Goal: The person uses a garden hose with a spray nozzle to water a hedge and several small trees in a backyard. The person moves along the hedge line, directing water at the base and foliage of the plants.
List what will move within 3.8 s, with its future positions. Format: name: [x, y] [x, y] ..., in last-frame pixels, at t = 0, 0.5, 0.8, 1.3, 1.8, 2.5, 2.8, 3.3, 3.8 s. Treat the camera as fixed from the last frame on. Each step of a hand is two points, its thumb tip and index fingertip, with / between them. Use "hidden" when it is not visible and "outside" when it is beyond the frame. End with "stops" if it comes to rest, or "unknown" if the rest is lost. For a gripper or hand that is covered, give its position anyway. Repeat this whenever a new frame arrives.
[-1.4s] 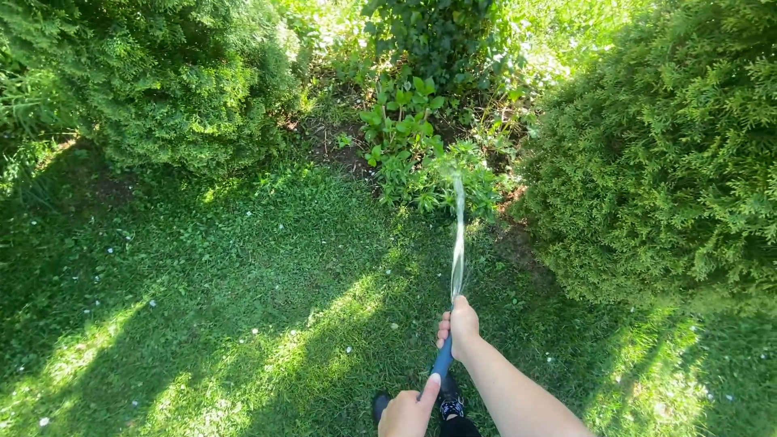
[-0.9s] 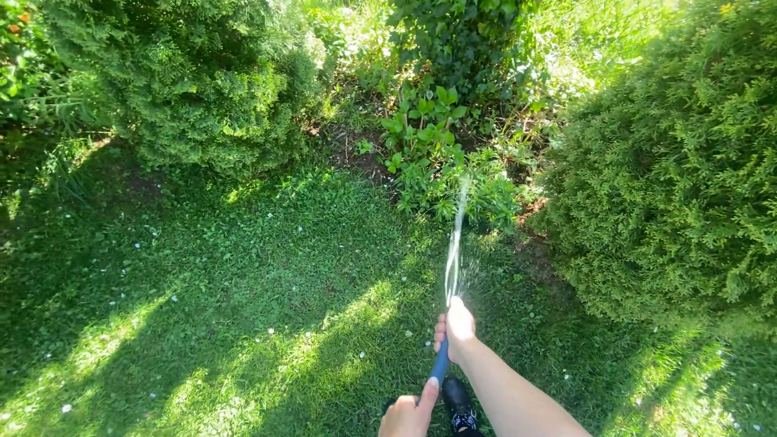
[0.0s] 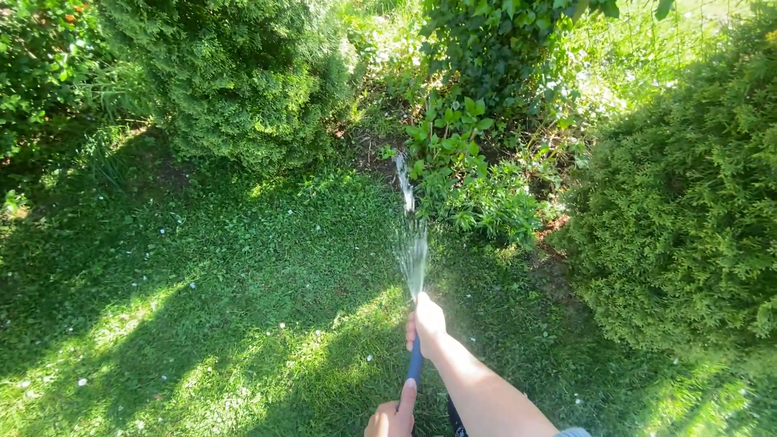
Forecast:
blue garden hose: [415, 361] [447, 390] [462, 403] [458, 401] [437, 376] [390, 340] [406, 354] [439, 366] [442, 364]
left hand: [412, 378]/[413, 430] [442, 405]/outside [455, 419]/outside [449, 415]/outside unknown
right hand: [422, 294]/[411, 317] [467, 326]/[452, 347] [485, 346]/[472, 362] [482, 343]/[469, 359] [454, 312]/[441, 334] [394, 273]/[386, 295] [412, 285]/[402, 309] [452, 303]/[442, 325] [457, 304]/[445, 323]

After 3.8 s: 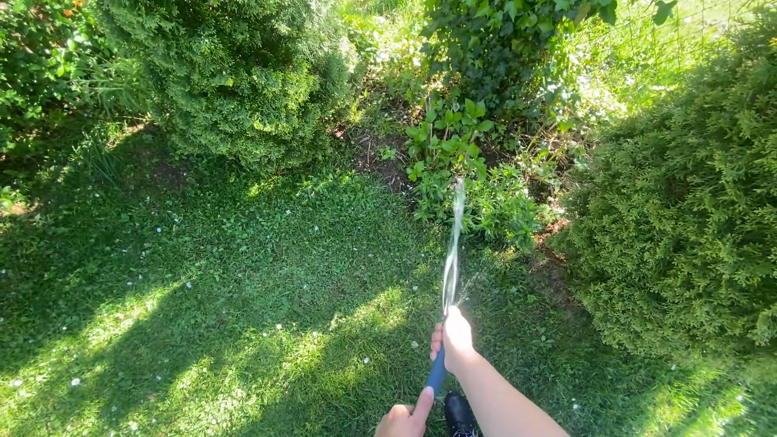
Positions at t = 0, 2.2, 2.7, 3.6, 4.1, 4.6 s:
blue garden hose: [437, 369] [441, 363] [450, 299] [572, 84] [538, 142] [509, 190]
right hand: [453, 308]/[441, 327] [466, 303]/[451, 321] [469, 244]/[455, 259] [575, 37]/[571, 49] [541, 110]/[536, 119] [522, 147]/[515, 156]

